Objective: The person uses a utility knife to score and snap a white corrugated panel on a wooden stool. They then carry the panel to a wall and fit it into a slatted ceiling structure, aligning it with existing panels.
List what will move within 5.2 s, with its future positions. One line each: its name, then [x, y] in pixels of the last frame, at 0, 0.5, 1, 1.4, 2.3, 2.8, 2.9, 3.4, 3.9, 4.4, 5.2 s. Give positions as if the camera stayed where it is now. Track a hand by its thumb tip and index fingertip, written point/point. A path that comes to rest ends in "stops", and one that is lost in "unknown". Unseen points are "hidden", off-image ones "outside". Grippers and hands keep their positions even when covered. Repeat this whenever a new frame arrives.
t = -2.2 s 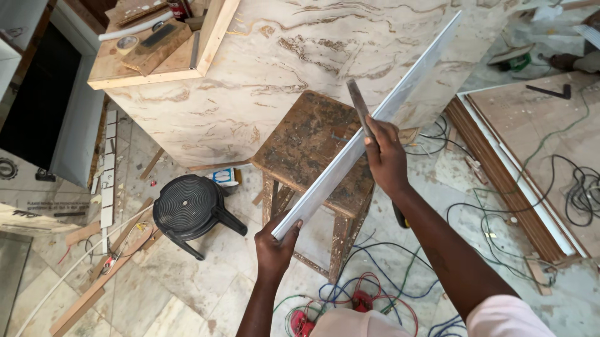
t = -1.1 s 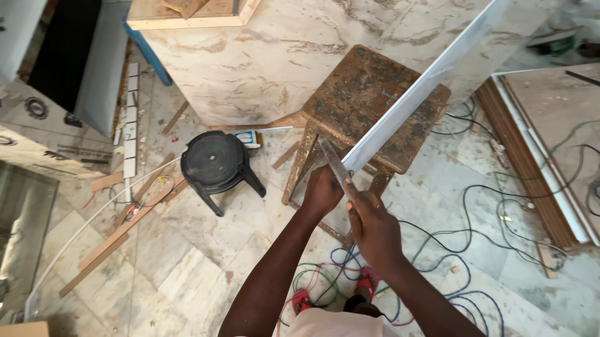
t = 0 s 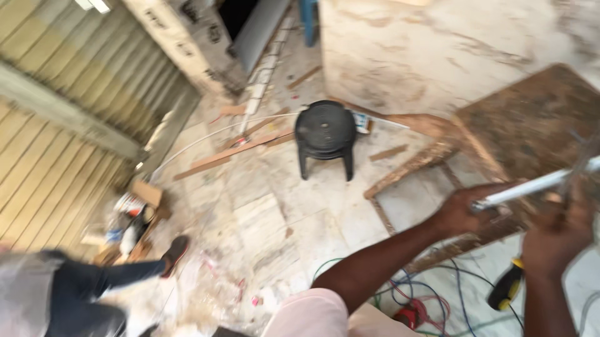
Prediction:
white corrugated panel: [553, 179] outside outside outside outside [566, 156] outside outside outside outside outside
metal file with yellow-black handle: [544, 225] [487, 239] [508, 231] [514, 232] [558, 224] [565, 218] [567, 217] [510, 225] [529, 227] [549, 230] [544, 212]
left hand: [503, 215]/[510, 186] [484, 212]/[492, 184] [488, 210]/[494, 190] [483, 212]/[477, 203] [486, 215]/[464, 201] [501, 206]/[493, 184] [487, 202]/[477, 184] [488, 194]/[486, 174] [490, 201]/[495, 180] [485, 209]/[514, 181] [483, 202]/[491, 176]
right hand: [550, 207]/[557, 196] [482, 241]/[496, 219] [502, 234]/[528, 207] [508, 234]/[539, 210] [550, 202]/[588, 170] unknown

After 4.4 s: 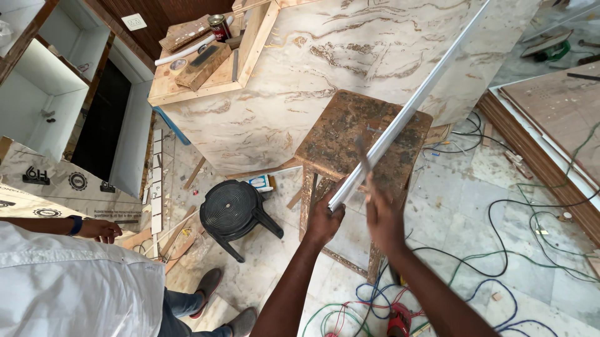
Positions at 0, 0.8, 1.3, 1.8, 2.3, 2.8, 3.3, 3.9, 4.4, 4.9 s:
white corrugated panel: [409, 110] [400, 109] [402, 107] [394, 109] [395, 112] [391, 111] [393, 106] [401, 102] stops
metal file with yellow-black handle: [377, 201] [365, 192] [342, 212] [331, 211] [372, 196] [371, 187] [372, 191] [401, 163] [406, 126] [409, 130]
left hand: [341, 209]/[344, 179] [342, 203]/[336, 182] [340, 202]/[332, 182] [336, 197]/[333, 189] [341, 204]/[331, 200] [342, 208]/[335, 207] [346, 209]/[339, 206] [352, 211]/[347, 200] stops
right hand: [372, 193]/[375, 169] [359, 204]/[357, 177] [339, 220]/[335, 195] [329, 218]/[324, 196] [363, 188]/[361, 164] [363, 178]/[364, 157] [369, 184]/[367, 160] [391, 156]/[390, 134] [396, 126]/[396, 108] [397, 124]/[397, 106]

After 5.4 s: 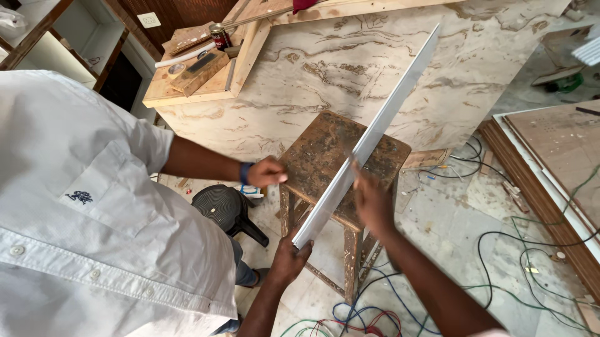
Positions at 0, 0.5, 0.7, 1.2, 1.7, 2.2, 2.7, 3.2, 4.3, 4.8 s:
white corrugated panel: [367, 140] [373, 138] [373, 137] [370, 139] [368, 142] [367, 140] [357, 148] [347, 162] [341, 170] [348, 164]
metal file with yellow-black handle: [370, 201] [370, 174] [364, 228] [348, 238] [341, 251] [343, 235] [328, 285] [310, 258] [308, 226] [295, 236]
left hand: [311, 241]/[307, 219] [313, 243]/[309, 230] [313, 243]/[311, 224] [315, 243]/[312, 222] [312, 245]/[312, 216] [311, 243]/[311, 212] [312, 240]/[308, 214] [305, 248]/[301, 231] [290, 247]/[289, 222] [293, 250]/[292, 232]
right hand: [359, 181]/[356, 157] [363, 175]/[362, 154] [355, 224]/[353, 197] [346, 243]/[340, 214] [342, 262]/[336, 232] [339, 241]/[337, 210] [319, 299]/[318, 269] [305, 270]/[297, 245] [306, 237]/[295, 211] [297, 249]/[280, 222]

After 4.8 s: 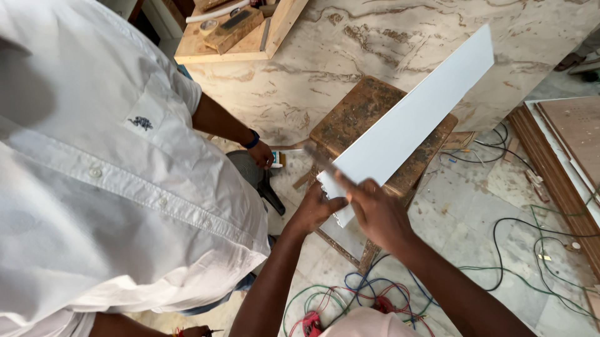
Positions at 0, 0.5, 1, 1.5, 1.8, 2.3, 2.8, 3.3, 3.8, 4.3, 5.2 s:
white corrugated panel: [410, 124] [415, 126] [376, 143] [376, 150] [382, 138] [518, 181] outside outside outside outside hidden
metal file with yellow-black handle: [352, 191] [394, 170] [438, 212] [412, 166] [406, 166] [411, 164] [411, 164] [411, 164] hidden hidden hidden
left hand: [346, 205]/[342, 190] [343, 201]/[338, 192] [303, 221]/[302, 210] [293, 233]/[290, 219] [297, 234]/[296, 220] [341, 248]/[352, 235] [396, 252]/[385, 224] outside outside outside unknown
right hand: [354, 203]/[340, 175] [389, 182]/[387, 159] [437, 188]/[447, 177] [418, 156]/[421, 144] [421, 141]/[420, 135] [528, 183]/[522, 174] outside outside outside outside unknown

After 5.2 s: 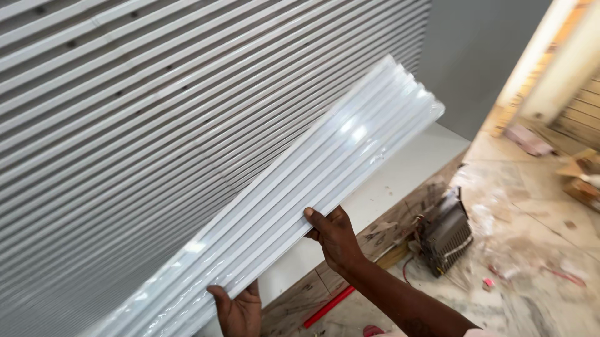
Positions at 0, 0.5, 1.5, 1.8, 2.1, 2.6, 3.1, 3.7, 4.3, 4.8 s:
white corrugated panel: [274, 212] [283, 162] [299, 263] [229, 239] [259, 220] [270, 209] [291, 202] [294, 196] [301, 191] [305, 179]
left hand: [210, 285]/[219, 259] [259, 268]/[305, 272] [249, 258]/[235, 243] [214, 234]/[202, 228] [228, 225]/[215, 221] [243, 217]/[230, 216] [274, 209]/[264, 208] [276, 197]/[265, 196] [274, 191]/[268, 190] [285, 178]/[279, 178]
right hand: [308, 209]/[307, 205] [287, 208]/[292, 208] [202, 279]/[196, 258] [244, 225]/[245, 211] [285, 186]/[283, 181] [292, 180]/[289, 176] [313, 178]/[310, 175] [315, 179]/[310, 164] [319, 184]/[314, 159] [329, 166]/[325, 146]

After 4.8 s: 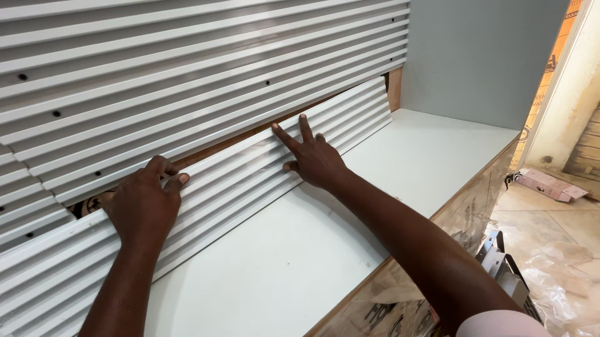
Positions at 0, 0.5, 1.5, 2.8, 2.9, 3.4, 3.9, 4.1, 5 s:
white corrugated panel: [232, 189] [246, 184] [247, 177] [276, 160] [276, 156] [284, 153] [281, 152] [280, 151] [196, 196]
left hand: [183, 179]/[172, 181] [196, 170]/[188, 173] [195, 170]/[187, 163] [225, 154]/[226, 147] [222, 163]/[224, 146] [223, 225]/[206, 176] [203, 227]/[192, 182] [204, 227]/[192, 182] [78, 220]/[85, 191]
right hand: [283, 170]/[272, 127] [314, 171]/[291, 125] [321, 153]/[290, 135] [319, 154]/[309, 121] [323, 154]/[308, 122] [342, 149]/[320, 121] [337, 156]/[337, 121] [335, 160]/[341, 126] unknown

